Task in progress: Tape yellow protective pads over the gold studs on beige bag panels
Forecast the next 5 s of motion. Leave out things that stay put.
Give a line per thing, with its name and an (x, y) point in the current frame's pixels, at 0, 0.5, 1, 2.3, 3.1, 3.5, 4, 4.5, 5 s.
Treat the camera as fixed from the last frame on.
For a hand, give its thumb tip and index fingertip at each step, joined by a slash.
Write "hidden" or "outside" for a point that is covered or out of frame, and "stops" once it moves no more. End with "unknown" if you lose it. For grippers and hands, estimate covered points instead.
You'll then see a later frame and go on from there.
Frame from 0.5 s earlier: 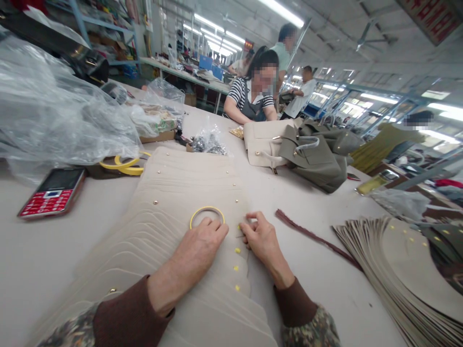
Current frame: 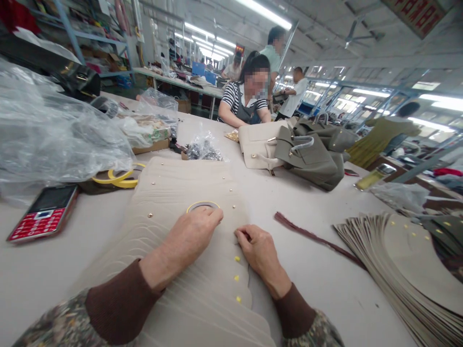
yellow tape roll: (204, 217) (210, 224) (212, 226) (204, 222) (205, 221) (209, 224) (209, 223) (206, 218) (208, 223)
left hand: (213, 220)/(216, 225) (222, 232)/(228, 219) (222, 234)/(225, 239) (213, 236)/(219, 239) (216, 229)/(226, 229) (221, 233)/(227, 222) (220, 231)/(223, 238) (220, 228)/(220, 233) (219, 233)/(221, 239)
right hand: (240, 233)/(236, 236) (239, 232)/(234, 229) (238, 237)/(229, 241) (237, 222)/(236, 221) (235, 241)/(231, 243) (233, 232)/(226, 229) (234, 232)/(230, 236) (243, 222)/(244, 226) (243, 218)/(245, 223)

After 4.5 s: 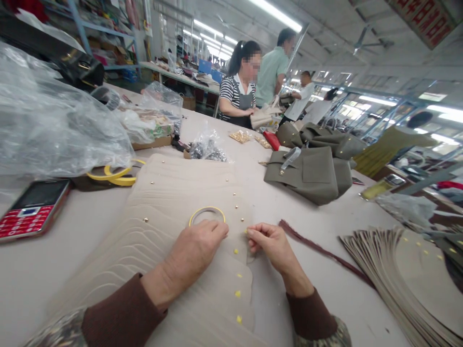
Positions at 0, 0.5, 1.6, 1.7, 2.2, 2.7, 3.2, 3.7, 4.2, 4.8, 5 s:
yellow tape roll: (208, 224) (209, 229) (211, 231) (211, 231) (212, 235) (217, 232) (217, 232) (214, 232) (209, 226) stops
small yellow tape piece: (246, 231) (247, 225) (245, 257) (246, 258) hidden hidden hidden hidden hidden hidden hidden
left hand: (222, 236)/(221, 242) (221, 241)/(222, 248) (223, 246)/(223, 253) (224, 248)/(225, 254) (226, 251)/(226, 257) (228, 247)/(235, 246) (227, 247)/(236, 237) (226, 244)/(229, 256) (217, 241)/(221, 247) stops
right hand: (247, 230)/(248, 234) (247, 225)/(248, 231) (250, 256)/(249, 257) (250, 260)/(248, 264) (246, 251)/(244, 258) (247, 248)/(242, 248) (240, 248)/(232, 251) (239, 240)/(237, 245) (246, 234)/(246, 240) (248, 238)/(245, 241) (245, 235)/(240, 237)

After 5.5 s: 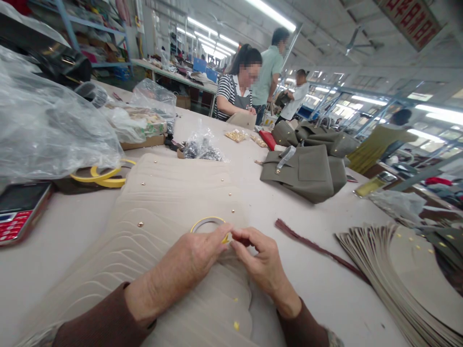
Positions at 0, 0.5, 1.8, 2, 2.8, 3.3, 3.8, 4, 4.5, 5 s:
yellow tape roll: (208, 234) (209, 232) (204, 228) (204, 228) (209, 235) (207, 231) (202, 227) (203, 226) (202, 227) (206, 226)
left hand: (223, 245)/(232, 230) (221, 244)/(223, 251) (212, 246)/(218, 250) (212, 246)/(217, 250) (222, 247)/(232, 231) (220, 243)/(223, 250) (214, 242)/(217, 247) (213, 243)/(217, 247) (214, 242)/(217, 246) (218, 235)/(226, 232)
right hand: (237, 243)/(230, 239) (236, 245)/(231, 249) (239, 247)/(237, 243) (240, 251)/(238, 255) (236, 243)/(227, 241) (233, 243)/(230, 247) (237, 230)/(234, 235) (235, 229)/(231, 234) (237, 231)/(234, 233) (235, 243)/(233, 250)

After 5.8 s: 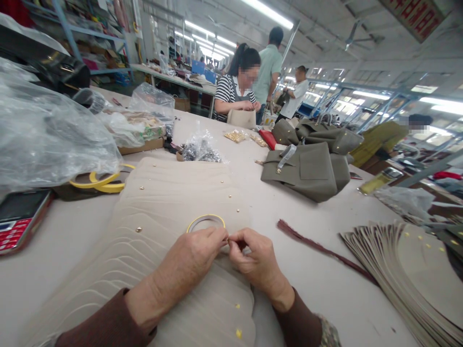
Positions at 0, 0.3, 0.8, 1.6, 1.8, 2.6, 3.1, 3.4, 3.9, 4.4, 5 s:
yellow tape roll: (206, 231) (212, 234) (203, 228) (204, 228) (210, 224) (208, 231) (206, 228) (200, 225) (198, 225) (200, 225) (206, 231)
small yellow tape piece: hidden (241, 230) (241, 241) hidden hidden hidden hidden hidden hidden hidden hidden
left hand: (220, 242)/(222, 247) (224, 242)/(224, 249) (218, 242)/(218, 248) (214, 243)/(218, 250) (217, 241)/(223, 246) (223, 243)/(226, 241) (220, 238)/(222, 243) (210, 240)/(216, 244) (210, 238)/(215, 243) (215, 236)/(217, 241) (220, 239)/(227, 229)
right hand: (235, 243)/(229, 247) (241, 231)/(241, 236) (243, 242)/(244, 245) (244, 241)/(241, 247) (243, 241)/(239, 247) (236, 241)/(230, 246) (241, 224)/(241, 230) (241, 224)/(240, 230) (245, 224)/(243, 228) (241, 235)/(238, 240) (232, 238)/(224, 241)

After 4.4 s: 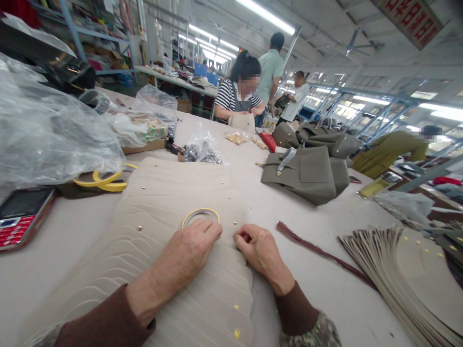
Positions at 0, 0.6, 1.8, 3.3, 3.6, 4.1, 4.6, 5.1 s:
small yellow tape piece: hidden hidden hidden hidden hidden (234, 217) (236, 217) (235, 228)
left hand: (215, 236)/(216, 241) (220, 240)/(227, 229) (210, 241)/(215, 246) (219, 238)/(220, 239) (218, 235)/(218, 244) (210, 238)/(214, 241) stops
right hand: (240, 236)/(237, 241) (232, 239)/(224, 241) (237, 225)/(235, 230) (232, 238)/(226, 242) (228, 233)/(227, 239) (235, 216)/(235, 222) (238, 214)/(239, 216) (234, 230)/(233, 235)

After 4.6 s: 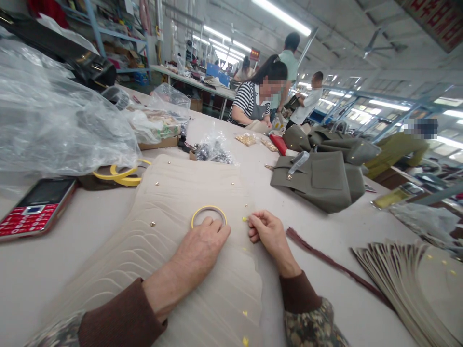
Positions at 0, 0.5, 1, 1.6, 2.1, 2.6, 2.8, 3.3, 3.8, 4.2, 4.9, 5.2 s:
yellow tape roll: (209, 222) (208, 225) (214, 210) (201, 219) (213, 228) (211, 226) (216, 228) stops
small yellow tape piece: (245, 219) (244, 230) (242, 243) hidden hidden hidden hidden hidden hidden hidden hidden hidden
small yellow tape piece: hidden hidden hidden hidden hidden hidden (235, 224) (245, 246) (240, 247) (242, 250) hidden hidden
left hand: (218, 237)/(222, 241) (219, 238)/(222, 243) (221, 220)/(226, 224) (214, 231)/(214, 237) (224, 237)/(233, 222) (225, 236)/(225, 242) (228, 237)/(230, 245) (225, 244)/(228, 250) (226, 246)/(229, 250) (225, 245)/(228, 252) (230, 239)/(239, 222) (230, 240)/(234, 238)
right hand: (248, 217)/(248, 218) (244, 232)/(242, 237) (253, 226)/(253, 220) (247, 223)/(246, 216) (237, 237)/(230, 233) (238, 237)/(233, 241) (241, 230)/(240, 236) (247, 245)/(248, 251) (246, 249)/(242, 252) (247, 251)/(243, 254) (248, 238)/(241, 233) (244, 240)/(236, 243)

